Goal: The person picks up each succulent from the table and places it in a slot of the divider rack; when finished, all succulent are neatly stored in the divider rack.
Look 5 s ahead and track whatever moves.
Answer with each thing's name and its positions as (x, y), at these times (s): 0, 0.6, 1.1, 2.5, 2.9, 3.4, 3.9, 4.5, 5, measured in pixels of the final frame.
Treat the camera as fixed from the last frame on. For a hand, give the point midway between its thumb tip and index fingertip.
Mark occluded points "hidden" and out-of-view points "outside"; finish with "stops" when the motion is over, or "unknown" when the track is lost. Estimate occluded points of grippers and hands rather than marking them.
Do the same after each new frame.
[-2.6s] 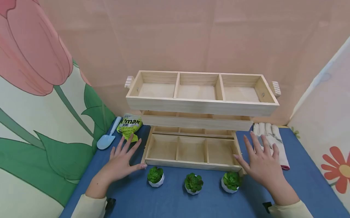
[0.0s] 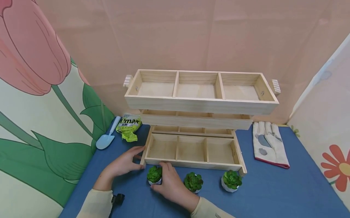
small succulent in white pot: (155, 176) (155, 176) (155, 176) (155, 173) (156, 167) (158, 157) (159, 148) (159, 141) (157, 144)
right hand: (153, 175) (152, 177) (151, 177) (151, 174) (152, 168) (154, 159) (155, 150) (153, 144) (152, 147)

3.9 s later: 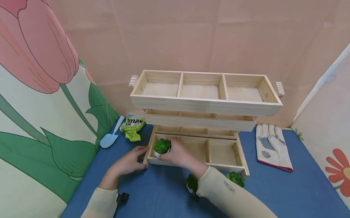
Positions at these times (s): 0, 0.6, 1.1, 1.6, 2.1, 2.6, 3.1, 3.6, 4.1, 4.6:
right hand: (158, 149) (156, 144) (155, 147) (159, 146) (159, 146) (159, 141) (167, 142) (177, 147) (185, 159) (194, 173)

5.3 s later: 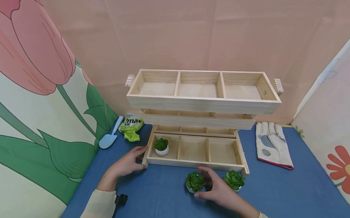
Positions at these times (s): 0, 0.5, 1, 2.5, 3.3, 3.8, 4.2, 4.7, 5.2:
dark green succulent in white pot: (195, 183) (195, 183) (195, 183) (195, 182) (196, 178) (195, 173) (195, 166) (193, 157) (191, 150)
right hand: (194, 179) (193, 180) (192, 180) (191, 182) (193, 176) (192, 172) (193, 166) (191, 157) (189, 150)

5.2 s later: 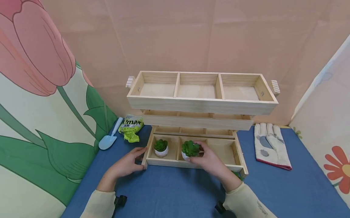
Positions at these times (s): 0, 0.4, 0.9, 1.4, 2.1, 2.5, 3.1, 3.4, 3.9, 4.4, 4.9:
right hand: (188, 150) (188, 147) (187, 147) (187, 149) (187, 148) (187, 148) (188, 147) (191, 146) (200, 147) (217, 159) (227, 172)

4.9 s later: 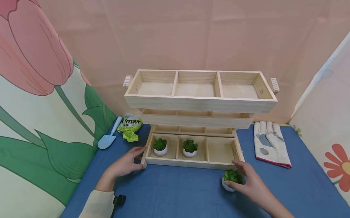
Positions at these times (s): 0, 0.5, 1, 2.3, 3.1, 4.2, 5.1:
bright green succulent in white pot: (232, 180) (232, 180) (233, 180) (232, 181) (231, 180) (230, 163) (220, 148)
right hand: (226, 171) (229, 176) (229, 178) (228, 180) (228, 178) (229, 163) (219, 148)

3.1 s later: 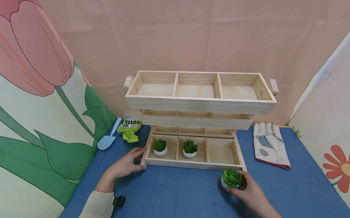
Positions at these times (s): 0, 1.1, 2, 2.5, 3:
bright green succulent in white pot: (231, 180) (230, 164) (221, 149) (219, 148) (218, 148)
right hand: (228, 179) (228, 164) (219, 149) (214, 148) (213, 148)

